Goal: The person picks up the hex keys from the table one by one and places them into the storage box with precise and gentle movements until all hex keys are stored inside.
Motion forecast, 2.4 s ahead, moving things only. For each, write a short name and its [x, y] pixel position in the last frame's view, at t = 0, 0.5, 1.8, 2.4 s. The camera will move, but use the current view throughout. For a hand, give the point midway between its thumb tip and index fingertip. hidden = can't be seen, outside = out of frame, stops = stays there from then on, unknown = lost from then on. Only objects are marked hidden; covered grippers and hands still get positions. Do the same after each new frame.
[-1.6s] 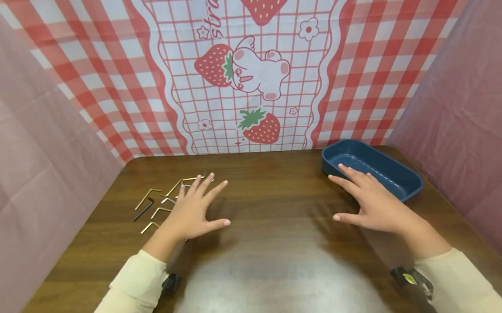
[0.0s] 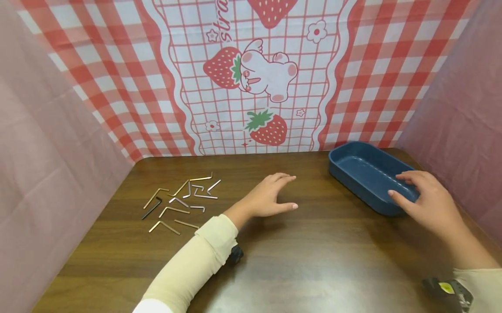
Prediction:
left hand: [300, 190] [314, 181] [328, 161] [334, 166]
right hand: [395, 185] [428, 185] [424, 188] [424, 188]

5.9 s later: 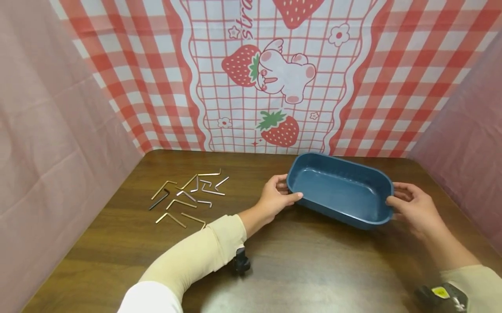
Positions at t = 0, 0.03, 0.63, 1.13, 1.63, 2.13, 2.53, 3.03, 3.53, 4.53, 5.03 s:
blue plastic storage box: [340, 191] [338, 191] [315, 190] [295, 189] [288, 189] [285, 193] [284, 197] stops
left hand: [300, 185] [299, 185] [278, 191] [261, 196] [256, 197] [253, 201] [251, 206] [251, 208] [248, 203] [233, 199] [217, 193]
right hand: [387, 191] [387, 191] [363, 185] [340, 180] [332, 177] [328, 182] [329, 187] [330, 188] [330, 189] [337, 195] [336, 196]

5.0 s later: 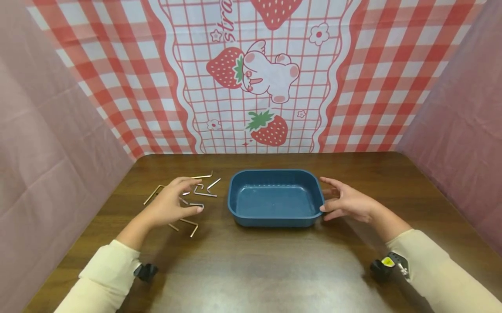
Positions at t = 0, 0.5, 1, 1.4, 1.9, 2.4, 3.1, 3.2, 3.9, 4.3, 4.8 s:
gold hex key: [172, 226] [172, 226] [172, 226] [172, 226] [172, 226] [166, 225] [169, 229] [170, 228] [172, 223] [178, 213] [193, 200]
left hand: [207, 194] [199, 192] [189, 200] [179, 208] [173, 223] [170, 226] [175, 228] [174, 229] [177, 222] [182, 213] [197, 199]

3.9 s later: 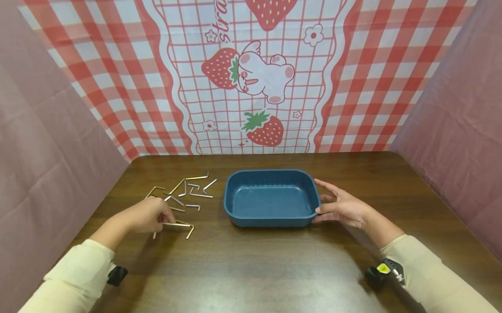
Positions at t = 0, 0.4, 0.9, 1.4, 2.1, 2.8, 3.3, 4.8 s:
gold hex key: [167, 224] [174, 214] [188, 201] [215, 187] [244, 184] [270, 193] [278, 195] [271, 198]
left hand: [173, 223] [178, 214] [193, 200] [215, 186] [245, 182] [272, 188] [280, 189] [261, 184]

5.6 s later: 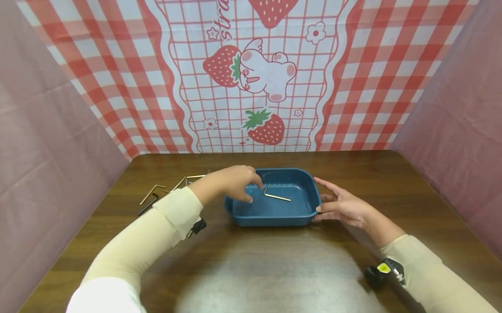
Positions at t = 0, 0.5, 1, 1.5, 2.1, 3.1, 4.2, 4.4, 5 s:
gold hex key: [190, 225] [190, 225] [190, 225] [190, 225] [190, 225] [194, 223] [197, 206] [202, 202] [224, 191]
left hand: [261, 195] [249, 195] [226, 202] [204, 216] [193, 224] [199, 221] [203, 207] [209, 202] [230, 191]

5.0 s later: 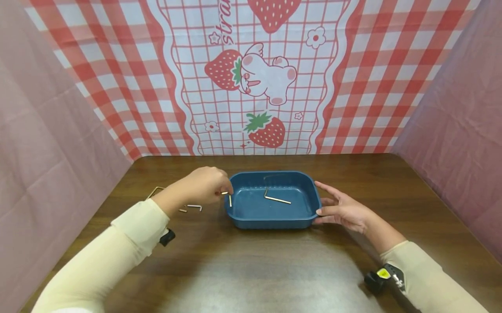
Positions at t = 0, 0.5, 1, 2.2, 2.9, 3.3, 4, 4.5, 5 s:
gold hex key: [224, 193] [244, 189] [265, 189] [274, 191] [276, 188] [273, 195] stops
left hand: [230, 193] [249, 189] [270, 188] [281, 192] [282, 188] [283, 188] [287, 185] [284, 185] [271, 188]

